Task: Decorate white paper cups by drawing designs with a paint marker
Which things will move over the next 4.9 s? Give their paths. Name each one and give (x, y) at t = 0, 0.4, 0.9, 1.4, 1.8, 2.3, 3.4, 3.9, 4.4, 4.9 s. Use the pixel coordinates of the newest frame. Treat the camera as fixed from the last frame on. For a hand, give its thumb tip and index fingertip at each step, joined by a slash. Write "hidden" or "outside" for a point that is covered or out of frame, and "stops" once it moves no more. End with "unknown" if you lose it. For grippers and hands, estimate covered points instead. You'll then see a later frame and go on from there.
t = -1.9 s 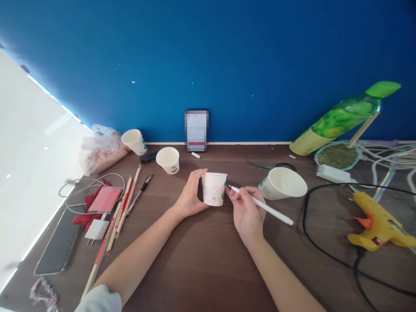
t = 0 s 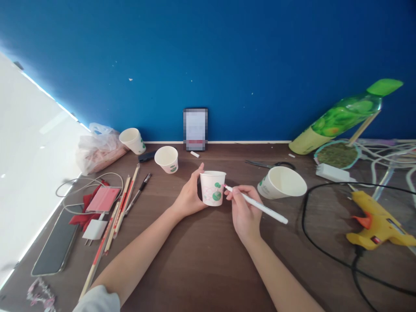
left hand: (217, 202)/(204, 169) (217, 202)/(204, 169) (214, 197)/(200, 169) (212, 198)/(194, 164) (214, 200)/(200, 169) (215, 201)/(203, 169) (213, 199)/(207, 171) (214, 199)/(207, 171) (213, 198)/(205, 170) (213, 197)/(199, 166)

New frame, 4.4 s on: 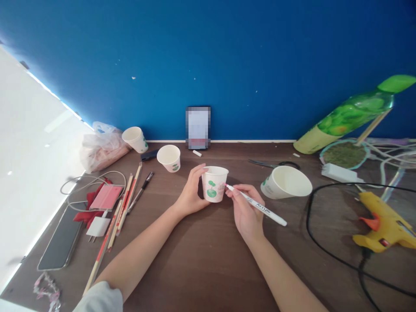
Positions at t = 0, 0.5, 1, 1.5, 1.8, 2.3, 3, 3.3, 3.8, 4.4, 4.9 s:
right hand: (233, 189)/(235, 189) (238, 189)/(239, 191) (236, 191)/(236, 193) (229, 195)/(229, 192) (225, 197)/(227, 193) (225, 194)/(226, 192) (227, 192)/(230, 191) (236, 191)/(236, 189) (226, 193)/(228, 191) (229, 190)/(232, 188) (237, 187)/(238, 189)

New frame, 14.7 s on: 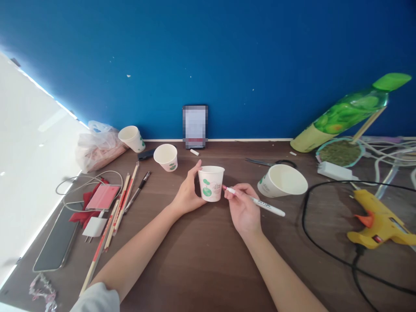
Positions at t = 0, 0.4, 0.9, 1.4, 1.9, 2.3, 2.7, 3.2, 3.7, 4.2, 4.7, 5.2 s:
white paper cup with green print: (211, 184) (212, 184) (212, 184) (213, 185) (213, 184) (213, 185) (213, 184) (212, 185) (201, 176) (203, 175) (214, 179) (210, 184)
white paint marker: (255, 201) (253, 202) (253, 201) (256, 201) (256, 204) (252, 204) (255, 203) (257, 203) (252, 201) (247, 199) (245, 204) (236, 198)
left hand: (213, 197)/(201, 168) (215, 199)/(203, 168) (213, 198)/(203, 168) (214, 198)/(204, 167) (212, 195)/(204, 166) (212, 195)/(206, 169) (212, 195)/(205, 169) (212, 197)/(203, 168) (210, 192)/(191, 164) (209, 188)/(191, 159) (204, 193)/(212, 172) (213, 204)/(197, 167)
right hand: (235, 188)/(236, 190) (230, 188)/(231, 190) (232, 187)/(233, 188) (233, 187)/(235, 190) (234, 188)/(234, 192) (229, 190)/(230, 191) (232, 188)/(233, 190) (235, 187)/(236, 191) (231, 183)/(234, 182) (231, 184)/(230, 181) (232, 190)/(231, 179) (217, 195)/(221, 175)

